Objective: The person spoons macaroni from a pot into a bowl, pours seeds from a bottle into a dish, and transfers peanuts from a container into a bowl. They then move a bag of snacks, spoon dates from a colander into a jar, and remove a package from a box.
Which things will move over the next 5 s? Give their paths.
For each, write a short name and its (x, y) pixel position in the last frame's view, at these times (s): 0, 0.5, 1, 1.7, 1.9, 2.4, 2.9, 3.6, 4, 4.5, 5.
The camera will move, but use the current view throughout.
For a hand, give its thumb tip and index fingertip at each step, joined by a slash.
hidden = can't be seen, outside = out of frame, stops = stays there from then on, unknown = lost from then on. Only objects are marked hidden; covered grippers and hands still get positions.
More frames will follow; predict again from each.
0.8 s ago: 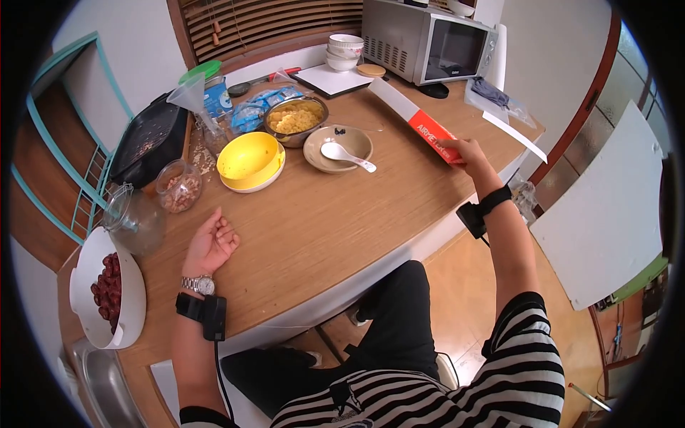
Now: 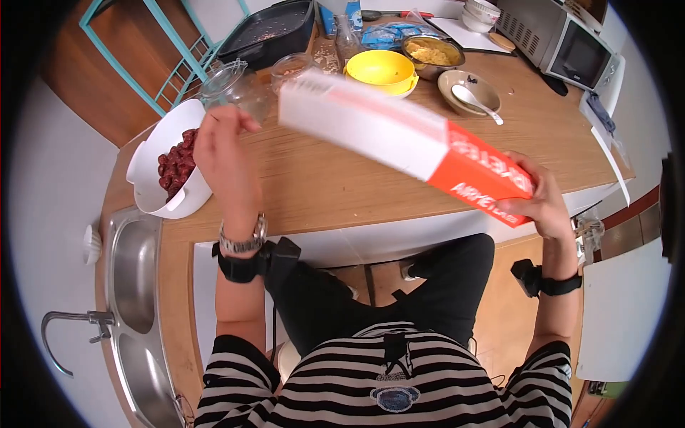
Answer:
orange and white pasta box: (412, 144) (343, 182) (358, 177) (368, 179) (371, 179) (369, 178) (363, 178) (357, 175) (358, 167) (392, 119) (403, 112)
left hand: (240, 113)/(248, 115) (381, 213)/(365, 142) (382, 210)/(361, 151) (390, 217)/(371, 154) unknown
right hand: (502, 206)/(502, 160) (419, 203)/(421, 149) (441, 164)/(436, 150) (468, 152)/(461, 168) (482, 148)/(484, 183) (469, 191)/(464, 178) (459, 193)/(451, 196) (448, 194)/(448, 166) (448, 198)/(448, 168) (452, 191)/(441, 168) (446, 175)/(425, 162)

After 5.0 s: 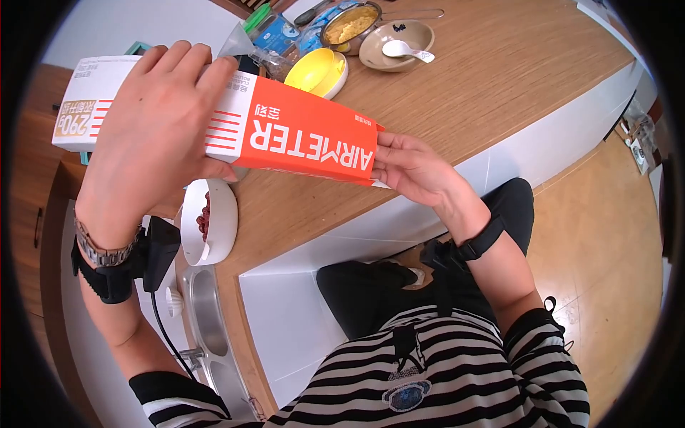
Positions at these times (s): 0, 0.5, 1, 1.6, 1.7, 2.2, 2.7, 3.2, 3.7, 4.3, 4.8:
orange and white pasta box: (246, 123) (247, 124) (241, 117) (234, 136) (235, 143) (242, 152) (237, 150) (240, 147) (231, 157) (226, 199) (197, 194)
orange sauce pouch: hidden hidden hidden hidden hidden (410, 132) (397, 105) (384, 93) (342, 111) (352, 131) (367, 109)
yellow spaghetti packet: hidden hidden hidden hidden hidden hidden (446, 84) (435, 75) hidden hidden (333, 133)
small yellow seasoning sachet: hidden hidden hidden hidden hidden (382, 111) (440, 250) stops
left hand: (202, 167)/(227, 69) (204, 166)/(227, 69) (196, 155)/(222, 60) (211, 173)/(205, 95) (215, 181)/(205, 104) (238, 202)/(212, 121) (232, 189)/(209, 125) (236, 179)/(217, 127) (221, 185)/(207, 134) (227, 223)/(209, 174) (193, 220)/(177, 176)
right hand: (373, 141)/(352, 137) (358, 146)/(347, 148) (357, 143)/(342, 141) (357, 150)/(358, 149) (360, 149)/(357, 149) (419, 130)/(422, 137) (442, 92)/(455, 103) (432, 104)/(441, 80) (363, 135)/(337, 93) (361, 129)/(316, 108) (402, 97)/(355, 88)

